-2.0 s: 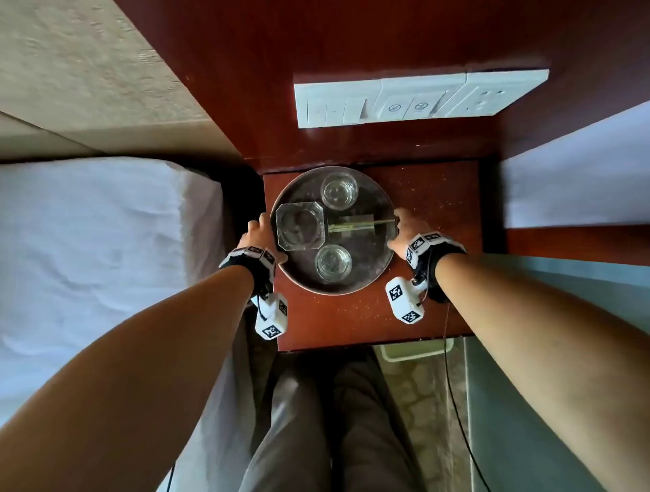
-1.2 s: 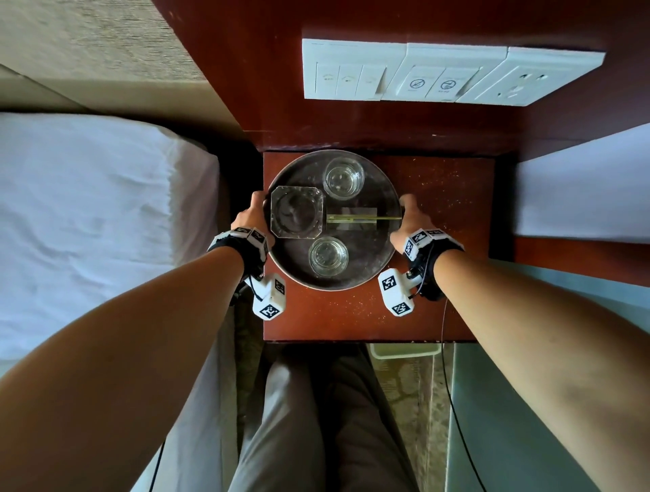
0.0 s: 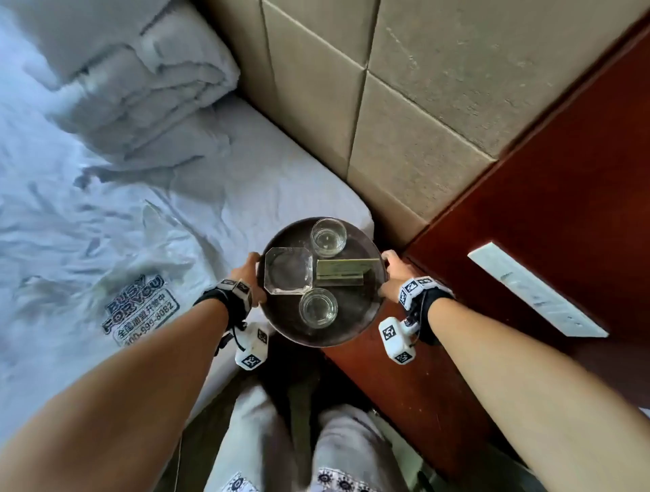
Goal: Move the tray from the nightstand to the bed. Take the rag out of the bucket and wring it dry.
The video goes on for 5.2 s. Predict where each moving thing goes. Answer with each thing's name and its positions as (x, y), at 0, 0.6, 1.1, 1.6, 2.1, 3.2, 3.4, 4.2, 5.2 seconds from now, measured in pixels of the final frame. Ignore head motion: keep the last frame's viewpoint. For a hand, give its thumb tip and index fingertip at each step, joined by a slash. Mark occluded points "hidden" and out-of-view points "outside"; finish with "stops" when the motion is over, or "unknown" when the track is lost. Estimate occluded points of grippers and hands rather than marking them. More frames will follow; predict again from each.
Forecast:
round metal tray with glassware: (321, 282) (223, 282) (193, 316) (199, 324) (195, 321) (153, 272) stops
left hand: (261, 298)/(261, 262) (116, 324)/(106, 292) (84, 362)/(75, 340) (103, 360)/(98, 344) (101, 351)/(90, 340) (256, 309)/(261, 279) (324, 347)/(333, 317) (403, 473)/(412, 454) (372, 449)/(379, 433)
right hand: (377, 289)/(378, 265) (221, 266)/(218, 246) (176, 283)/(165, 268) (181, 286)/(175, 276) (175, 285)/(176, 272) (323, 315)/(317, 297) (391, 373)/(383, 346) outside (384, 469)/(391, 458)

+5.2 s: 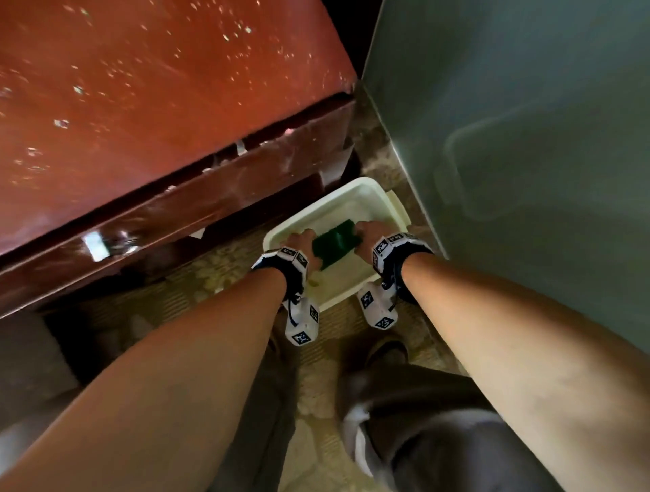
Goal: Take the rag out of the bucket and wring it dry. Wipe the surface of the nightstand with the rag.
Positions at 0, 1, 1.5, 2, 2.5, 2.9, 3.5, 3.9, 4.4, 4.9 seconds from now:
green rag: (335, 243) (337, 262) (337, 280) hidden hidden hidden hidden outside outside outside
left hand: (321, 260)/(310, 237) (318, 263)/(318, 253) unknown

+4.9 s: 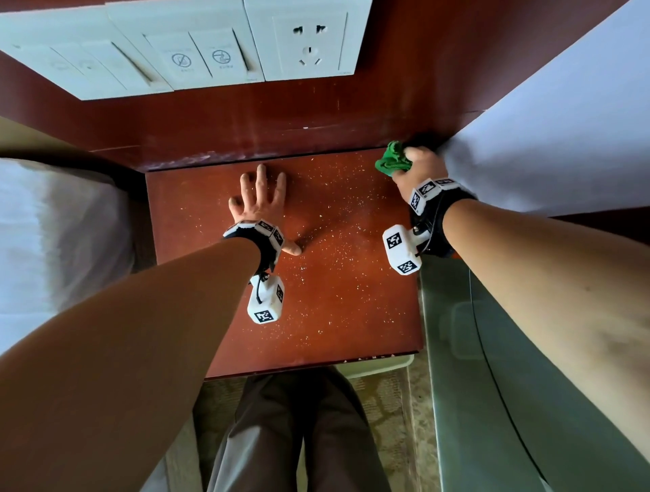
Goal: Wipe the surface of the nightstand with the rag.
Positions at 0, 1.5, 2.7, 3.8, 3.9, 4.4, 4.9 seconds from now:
green rag: (393, 160) (357, 212) (339, 211) (333, 221) (334, 209) (337, 157) (326, 182)
left hand: (301, 258)/(279, 174) (300, 257)/(279, 173) (299, 257)/(278, 173) (297, 255)/(277, 173) (291, 251)/(269, 171) (258, 252)/(226, 174) (257, 253)/(224, 173)
right hand: (397, 170)/(400, 158) (361, 217)/(356, 207) (342, 216)/(337, 208) (337, 223)/(331, 219) (339, 217)/(337, 216) (344, 169)/(348, 167) (333, 193)/(338, 198)

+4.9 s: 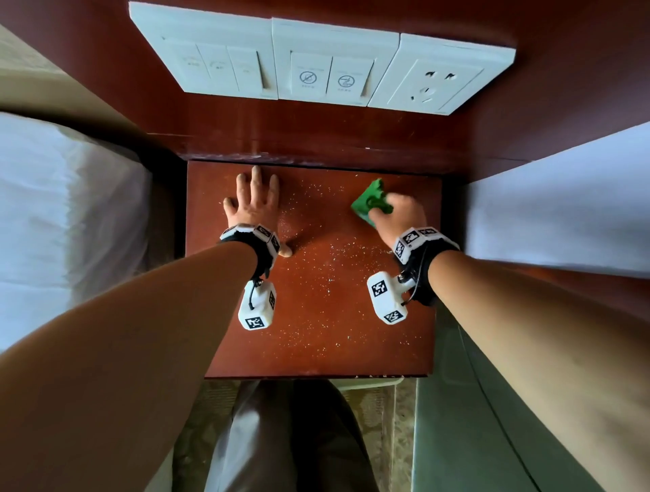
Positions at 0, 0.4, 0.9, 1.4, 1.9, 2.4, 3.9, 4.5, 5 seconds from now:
green rag: (371, 201) (397, 173) (355, 181) (345, 244) (337, 179) (324, 223) (324, 172) (291, 243) (295, 179)
left hand: (290, 258)/(270, 175) (290, 258)/(269, 175) (290, 258)/(269, 175) (290, 258)/(271, 175) (290, 258)/(270, 175) (289, 258)/(268, 176) (254, 265)/(237, 179) (254, 266)/(237, 180) (249, 262)/(225, 179)
right hand: (376, 213)/(379, 217) (393, 186)/(397, 190) (363, 194)/(362, 192) (349, 246)/(342, 237) (344, 194)/(344, 193) (332, 232)/(332, 233) (331, 187)/(335, 188) (302, 239)/(285, 235) (303, 195)/(308, 197)

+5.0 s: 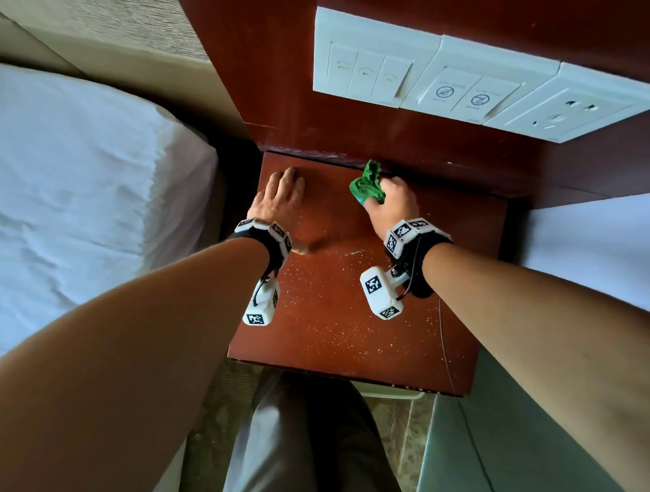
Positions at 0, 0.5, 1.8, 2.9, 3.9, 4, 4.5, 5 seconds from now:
green rag: (368, 184) (326, 186) (341, 203) (296, 183) (299, 176) (284, 172) (288, 219) (300, 168)
left hand: (309, 257)/(298, 174) (292, 267)/(284, 183) (326, 200)/(341, 181) (271, 182)/(293, 182) (282, 173)/(298, 173) (267, 171)/(282, 170) (274, 213)/(288, 208) (282, 167)/(295, 157)
right hand: (373, 200)/(377, 203) (335, 197)/(336, 193) (348, 216)/(351, 195) (353, 216)/(400, 192) stops

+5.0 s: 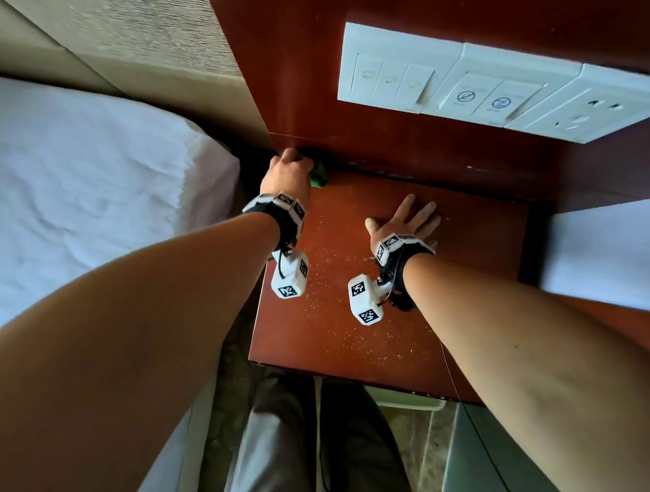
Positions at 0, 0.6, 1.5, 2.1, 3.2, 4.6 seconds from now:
green rag: (318, 174) (322, 231) (349, 234) (350, 223) (526, 253) (502, 250)
left hand: (301, 174)/(313, 164) (311, 226)/(321, 219) (341, 230)/(346, 225) (340, 226)/(340, 212) (420, 308)/(425, 224) (412, 310)/(420, 224)
right hand: (367, 219)/(414, 197) (367, 219)/(413, 196) (366, 220)/(413, 197) (374, 226)/(363, 198) (538, 267)/(536, 253) (514, 260)/(513, 257)

